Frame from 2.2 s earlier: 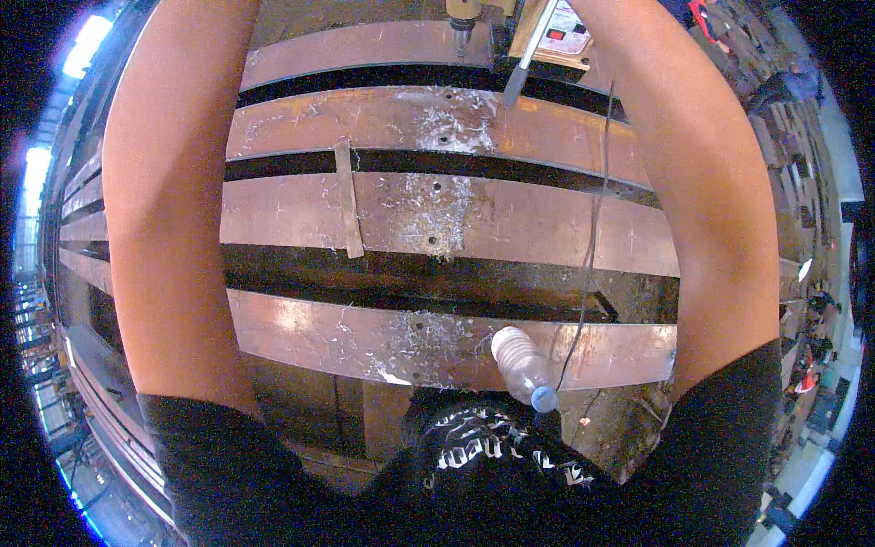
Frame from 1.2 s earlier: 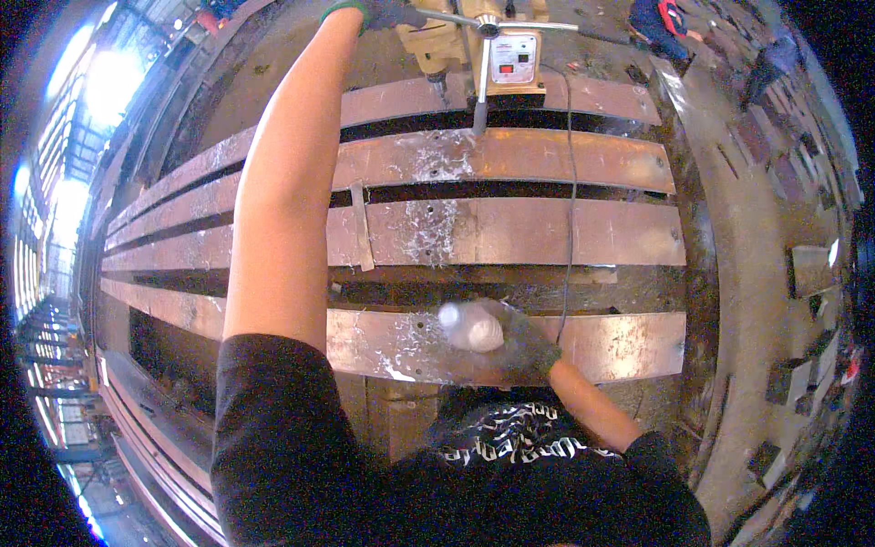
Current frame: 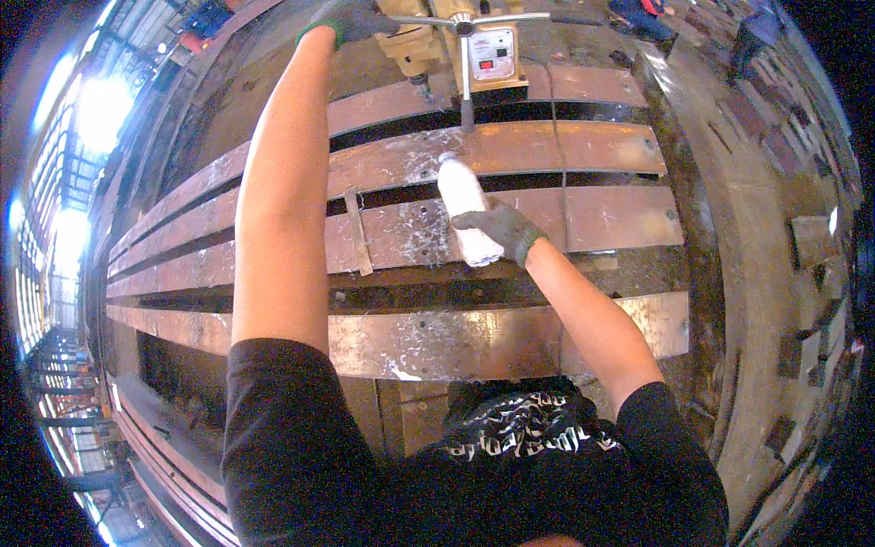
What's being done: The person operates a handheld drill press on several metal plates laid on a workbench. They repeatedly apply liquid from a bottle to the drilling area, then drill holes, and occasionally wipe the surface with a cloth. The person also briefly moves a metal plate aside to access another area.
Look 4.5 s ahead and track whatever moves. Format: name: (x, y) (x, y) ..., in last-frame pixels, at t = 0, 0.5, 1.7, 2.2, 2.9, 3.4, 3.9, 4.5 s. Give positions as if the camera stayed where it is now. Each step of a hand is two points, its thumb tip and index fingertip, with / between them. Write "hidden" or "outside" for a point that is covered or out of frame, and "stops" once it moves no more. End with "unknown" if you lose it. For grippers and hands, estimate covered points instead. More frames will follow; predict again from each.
plastic bottle of white coolant: (466, 209) (471, 201) (473, 197) (471, 194) (471, 198) (472, 196) stops
right hand: (453, 222)/(458, 212) (458, 211)/(463, 209) (457, 208)/(462, 203) (458, 207)/(464, 203) (457, 206)/(464, 207) (458, 204)/(464, 205) (460, 200)/(461, 193) (466, 195)/(465, 194)

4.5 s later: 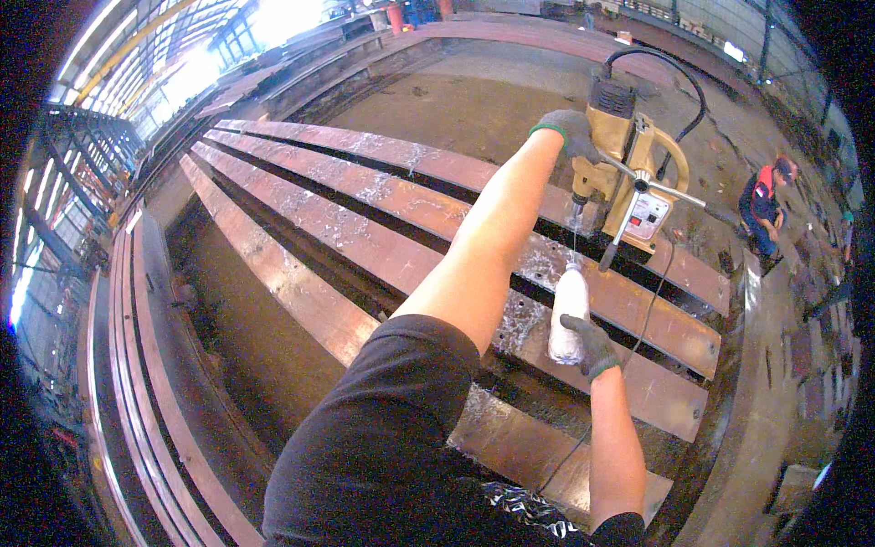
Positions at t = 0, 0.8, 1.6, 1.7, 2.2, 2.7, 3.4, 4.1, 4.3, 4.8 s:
left hand: (592, 162)/(578, 145) (587, 159)/(580, 142) (575, 151)/(558, 141) (580, 157)/(565, 147) (586, 160)/(570, 153) stops
right hand: (563, 316)/(560, 313) (555, 317)/(555, 312) (544, 310)/(544, 313) (549, 316)/(553, 321) (550, 314)/(551, 319) (546, 313)/(549, 316) (545, 312)/(546, 316) (546, 308)/(551, 310) stops

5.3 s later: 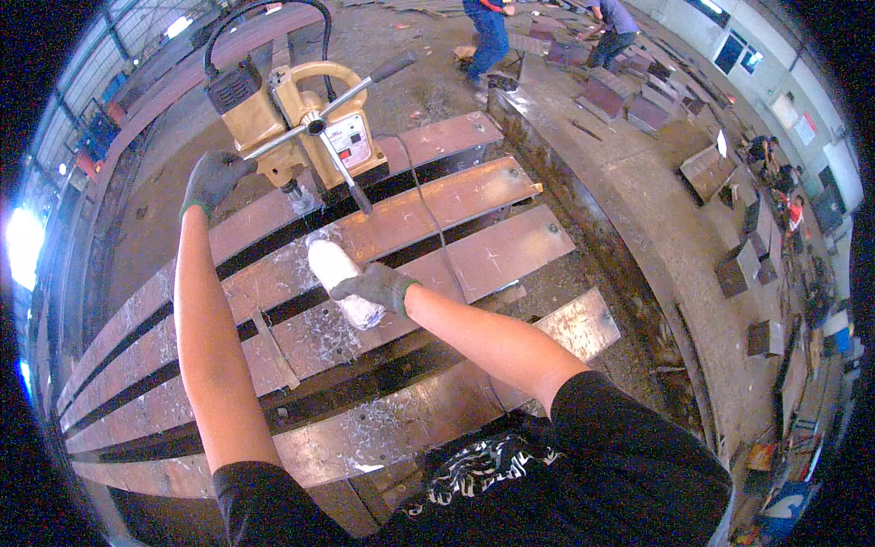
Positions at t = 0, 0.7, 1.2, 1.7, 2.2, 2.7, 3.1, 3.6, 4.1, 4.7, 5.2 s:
plastic bottle of white coolant: (342, 280) (339, 281) (343, 280) (347, 282) (348, 282) (347, 281) (342, 281) (341, 280) (335, 270) (365, 273) (358, 286)
three-spoke feed handle of yellow drill press: (314, 123) (311, 125) (314, 124) (314, 124) (313, 124) (316, 122) (312, 123) (308, 125) (311, 121) (343, 111) (324, 121)
left hand: (253, 164)/(243, 171) (252, 168)/(239, 173) (257, 164)/(243, 169) (253, 166)/(240, 175) (254, 166)/(243, 175) (255, 167)/(243, 179) (251, 169)/(240, 180) (243, 172)/(230, 185) (247, 162)/(240, 162) (268, 159)/(260, 159) (266, 171)/(252, 177)
right hand: (337, 296)/(353, 292) (332, 295)/(347, 292) (335, 294)/(348, 293) (336, 293)/(349, 295) (339, 294)/(351, 293) (336, 293)/(347, 292) (335, 297)/(349, 292) (327, 297)/(343, 290) (320, 294)/(326, 260) (331, 271)/(341, 269) (346, 299)/(362, 292)

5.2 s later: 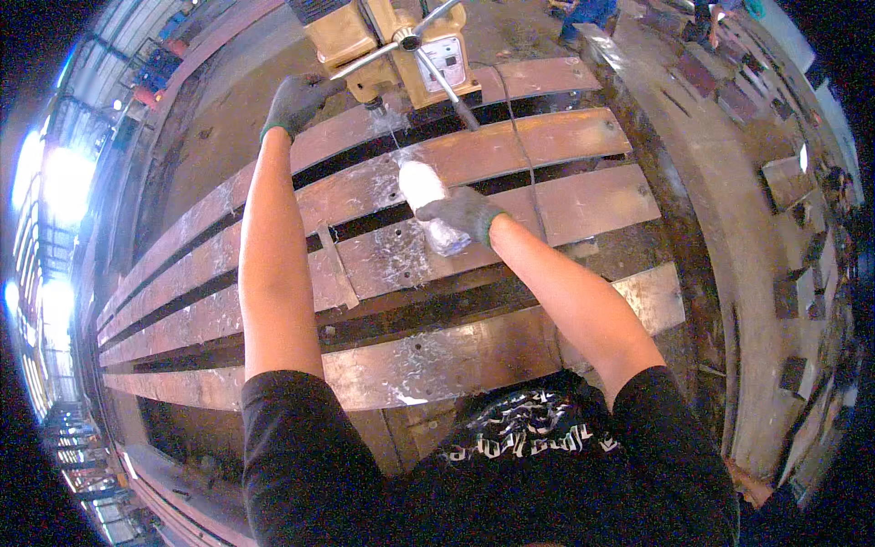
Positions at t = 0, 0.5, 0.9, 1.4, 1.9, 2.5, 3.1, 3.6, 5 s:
plastic bottle of white coolant: (431, 205) (434, 205) (433, 207) (425, 206) (435, 209) (430, 212) (430, 212) (442, 201) (462, 208)
left hand: (344, 83)/(327, 89) (344, 82)/(326, 91) (343, 85)/(323, 100) (327, 87)/(315, 91) (337, 87)/(321, 91) (339, 91)/(325, 96) (347, 91)/(334, 98) (343, 87)/(334, 99) outside
right hand: (417, 217)/(434, 213) (425, 219)/(438, 218) (424, 222)/(441, 219) (413, 224)/(432, 219) (413, 226)/(438, 219) (423, 227)/(437, 218) (427, 222)/(433, 214) (439, 230)/(447, 189) (476, 66)/(486, 59)

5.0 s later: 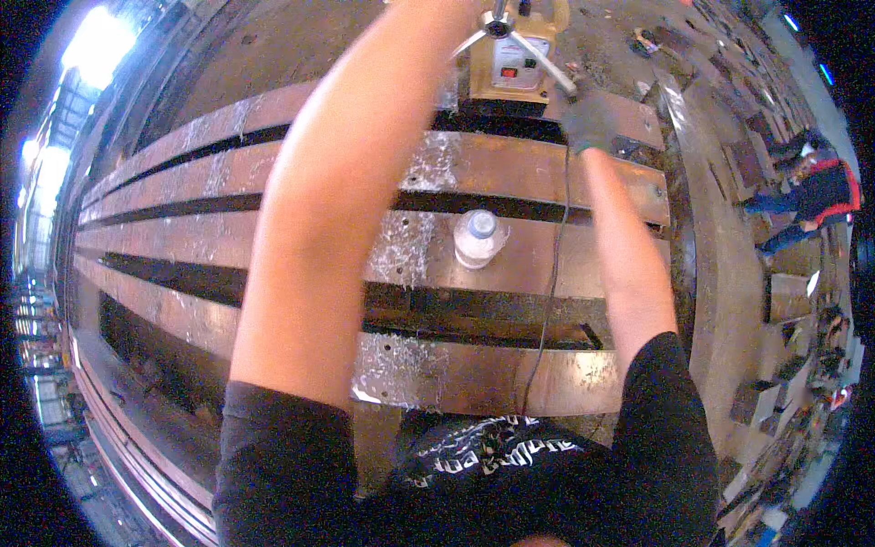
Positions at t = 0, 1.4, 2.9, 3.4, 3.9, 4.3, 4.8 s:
short flat metal strip: (329, 240) (329, 240) (328, 233) (333, 186) (410, 91) (430, 96) hidden
left hand: outside (303, 237)/(316, 231) (373, 232)/(364, 226) (330, 217)/(323, 210) (416, 105)/(417, 86) (432, 110)/(426, 102) (375, 70)/(376, 69)
right hand: (557, 84)/(570, 80) (534, 45)/(536, 54) (527, 61)/(546, 80) (530, 73)/(546, 87) (522, 73)/(531, 83) (510, 64)/(518, 71) (508, 68)/(520, 79)

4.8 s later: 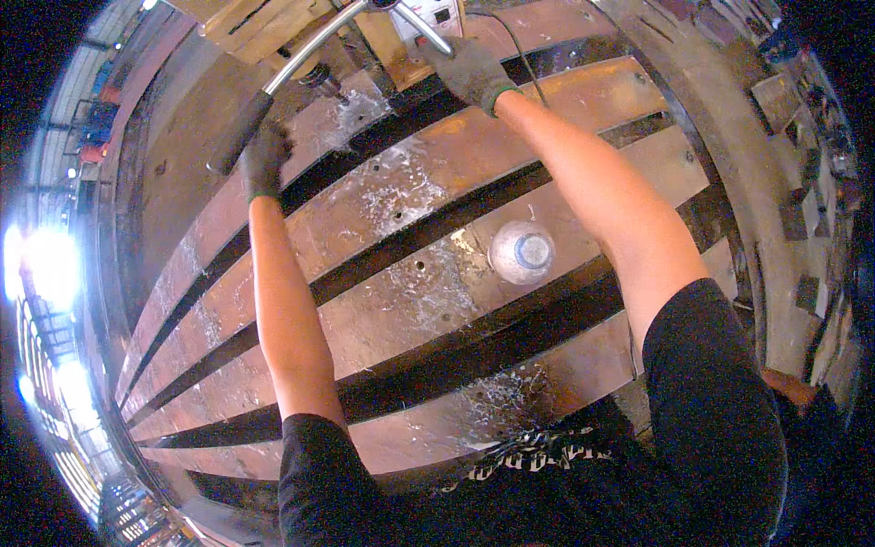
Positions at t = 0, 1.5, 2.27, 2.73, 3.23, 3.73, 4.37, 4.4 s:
short flat metal strip: hidden hidden hidden hidden (349, 143) (334, 117) (377, 267) (374, 268)
left hand: (282, 139)/(282, 137) (336, 159)/(339, 169) (327, 172)/(328, 156) (333, 168)/(335, 171) (350, 161)/(349, 169) (332, 135)/(326, 129) (374, 311)/(362, 298) (373, 314)/(361, 302)
right hand: (413, 51)/(432, 53) (421, 54)/(434, 52) (402, 66)/(404, 62) (421, 57)/(436, 60) (428, 55)/(443, 58) (430, 56)/(439, 54) (474, 28)/(485, 14) (484, 20)/(495, 4)

